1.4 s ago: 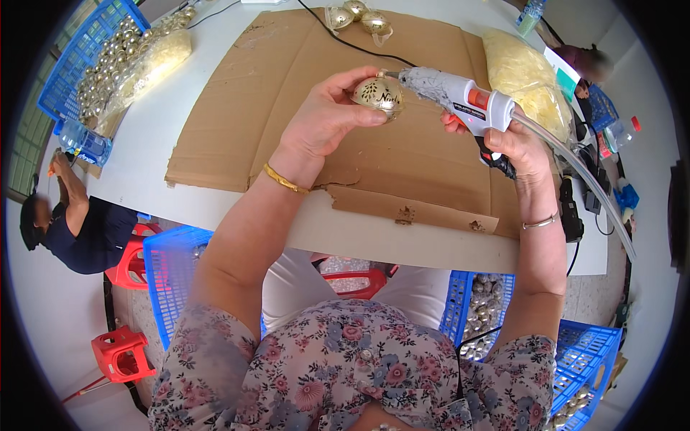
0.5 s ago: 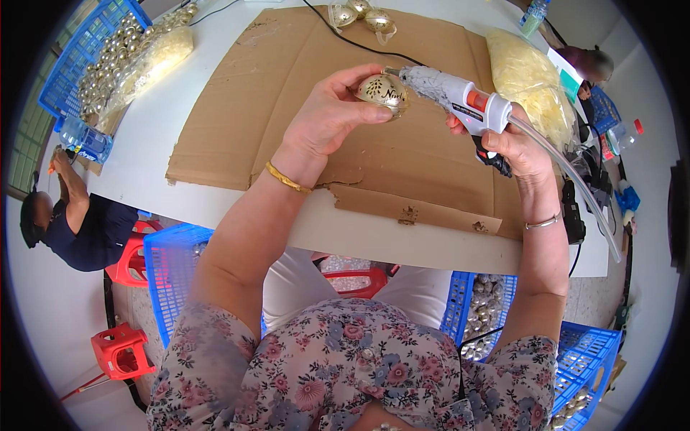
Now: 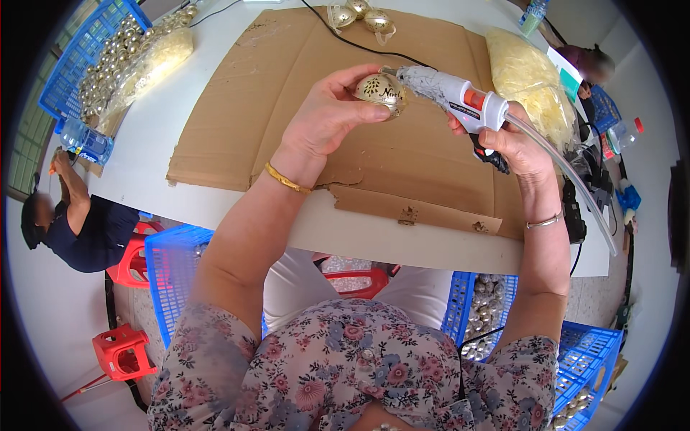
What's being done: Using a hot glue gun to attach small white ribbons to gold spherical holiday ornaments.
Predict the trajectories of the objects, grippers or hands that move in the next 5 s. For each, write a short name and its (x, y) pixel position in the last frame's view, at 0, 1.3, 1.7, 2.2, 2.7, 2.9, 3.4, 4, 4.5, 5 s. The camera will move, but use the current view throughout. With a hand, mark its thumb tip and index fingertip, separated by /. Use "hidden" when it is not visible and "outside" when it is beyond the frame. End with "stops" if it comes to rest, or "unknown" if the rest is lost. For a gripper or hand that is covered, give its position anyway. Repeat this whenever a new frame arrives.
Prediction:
white hot glue gun: (459, 99) (464, 96) (461, 98) (450, 121) (422, 154) stops
gold Noel ball ornament: (379, 95) (378, 93) (379, 95) (352, 78) (348, 77) (355, 77) (365, 82) (368, 84) (370, 85) (378, 87)
left hand: (380, 111)/(381, 69) (380, 108)/(378, 69) (384, 112)/(379, 71) (355, 85)/(348, 57) (352, 84)/(345, 56) (359, 87)/(352, 57) (371, 93)/(365, 62) unknown
right hand: (481, 137)/(458, 108) (480, 128)/(465, 109) (476, 130)/(462, 113) (466, 148)/(455, 117) (494, 127)/(482, 103) (561, 122)/(552, 111) (573, 138)/(569, 124) (565, 147)/(565, 139) (536, 147)/(541, 143) (548, 130)/(543, 126)

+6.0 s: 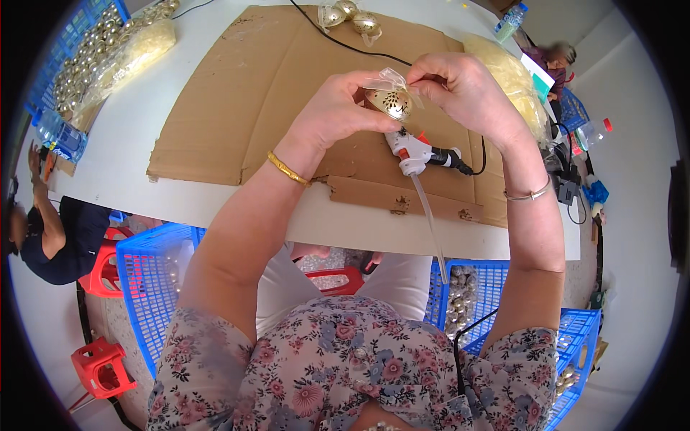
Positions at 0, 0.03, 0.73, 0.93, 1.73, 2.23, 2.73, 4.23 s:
gold Noel ball ornament: (390, 102) (390, 102) (384, 92) (382, 87) (380, 83) (378, 86) (380, 85) (518, 115)
small white ribbon bow: (392, 81) (392, 81) (390, 72) (391, 68) (402, 75) (396, 68) (386, 62) (506, 109)
left hand: (397, 126)/(403, 90) (397, 126)/(402, 90) (396, 117)/(393, 72) (394, 112)/(391, 67) (385, 99)/(393, 65) (387, 104)/(388, 68) (394, 109)/(383, 62) (373, 73)/(366, 70)
right hand: (423, 85)/(416, 80) (423, 85)/(416, 79) (429, 92)/(415, 78) (427, 98)/(409, 79) (422, 105)/(413, 80) (422, 103)/(409, 77) (423, 104)/(407, 78) (511, 127)/(543, 82)

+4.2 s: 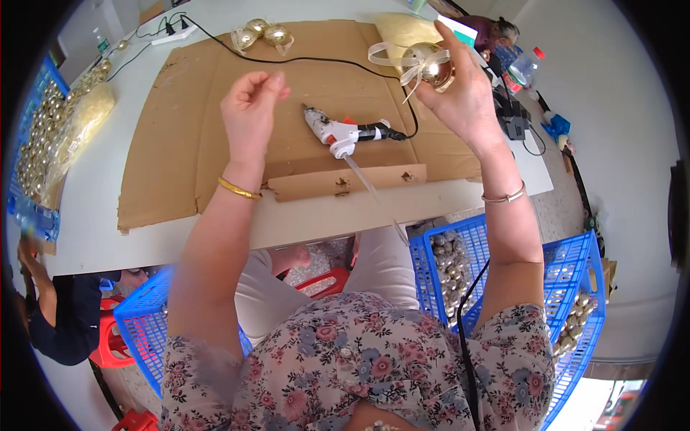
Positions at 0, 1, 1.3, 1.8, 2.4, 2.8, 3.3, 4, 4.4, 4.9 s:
left hand: (280, 77)/(274, 77) (245, 76)/(248, 74) (251, 77)/(253, 74) (256, 81)/(256, 78) (286, 82)/(294, 75) (293, 88)/(298, 81) (297, 93)/(302, 84) (269, 83)/(278, 82) (262, 85)/(270, 82) (256, 81)/(256, 74)
right hand: (425, 79)/(441, 26) (504, 252)/(510, 253) (551, 199)/(558, 194) unknown

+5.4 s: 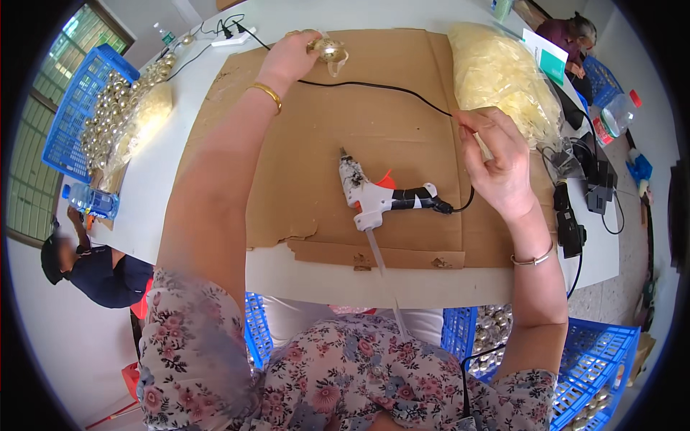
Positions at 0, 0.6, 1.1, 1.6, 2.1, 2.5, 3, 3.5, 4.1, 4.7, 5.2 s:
gold Noel ball ornament: (331, 51) (338, 35) (323, 109) (334, 131) (339, 132) (346, 140) (347, 148) (353, 163) (342, 165) stops
left hand: (320, 50)/(318, 34) (342, 46)/(334, 24) (318, 108)/(324, 88) (334, 138)/(336, 107) (348, 153)/(328, 101) (345, 159)/(335, 99) (333, 156)/(344, 110) (332, 167)/(354, 127) (344, 176)/(348, 123) (339, 173)/(351, 127) (347, 176)/(352, 131)
right hand: (474, 131)/(463, 116) (465, 142)/(454, 128) (430, 137)/(420, 115) (365, 135)/(375, 119) (386, 128)/(385, 125) (391, 125)/(383, 116) (363, 102)/(340, 77) (377, 77)/(361, 62) (375, 74)/(360, 64) (376, 69)/(365, 59) (378, 68)/(368, 58)

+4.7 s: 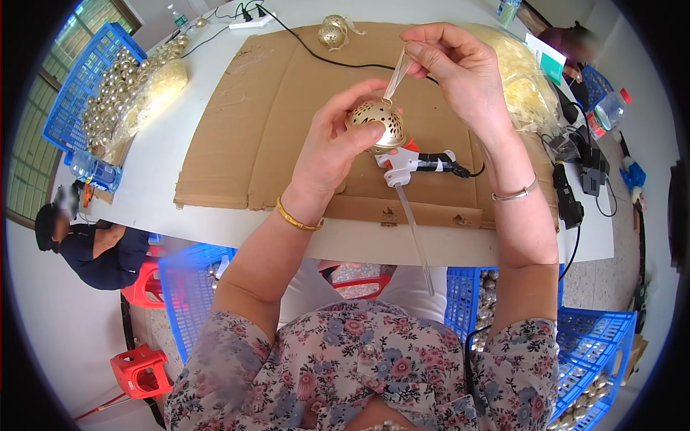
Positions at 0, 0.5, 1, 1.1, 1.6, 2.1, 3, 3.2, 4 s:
gold Noel ball ornament: (376, 125) (377, 125) (374, 125) (374, 124) (371, 134) (367, 127) (374, 132) (376, 132) (338, 100)
left hand: (378, 126)/(386, 92) (384, 130)/(386, 96) (384, 136)/(386, 99) (384, 134)/(384, 95) (385, 144)/(382, 102) (380, 136)/(379, 96) (386, 152)/(382, 100) (383, 148)/(382, 99) (344, 99)/(335, 74)
right hand: (413, 45)/(404, 37) (414, 45)/(405, 36) (404, 61)/(394, 54) (405, 60)/(395, 54) (399, 70)/(390, 66) (411, 58)/(400, 50) (395, 80)/(384, 74) (388, 88)/(377, 83) (424, 179)/(407, 138)

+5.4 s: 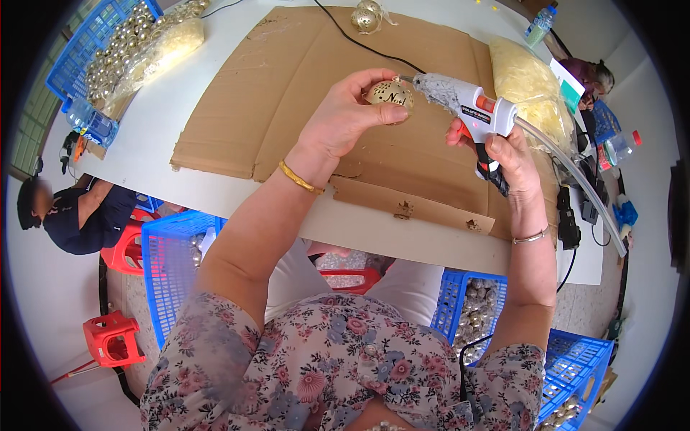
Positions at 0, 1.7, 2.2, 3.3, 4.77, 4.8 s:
white hot glue gun: (470, 108) (465, 108) (472, 106) (436, 150) stops
gold Noel ball ornament: (389, 99) (387, 96) (380, 90) (354, 76) (390, 94) (392, 96)
left hand: (402, 110)/(396, 78) (408, 111)/(393, 75) (401, 103)/(385, 71) (356, 66)/(350, 57) (403, 105)/(396, 73) (405, 107)/(398, 74)
right hand: (493, 140)/(462, 105) (480, 141)/(462, 113) (488, 138)/(465, 112) (556, 139)/(552, 128) (526, 131)/(522, 123) (516, 129)/(513, 121)

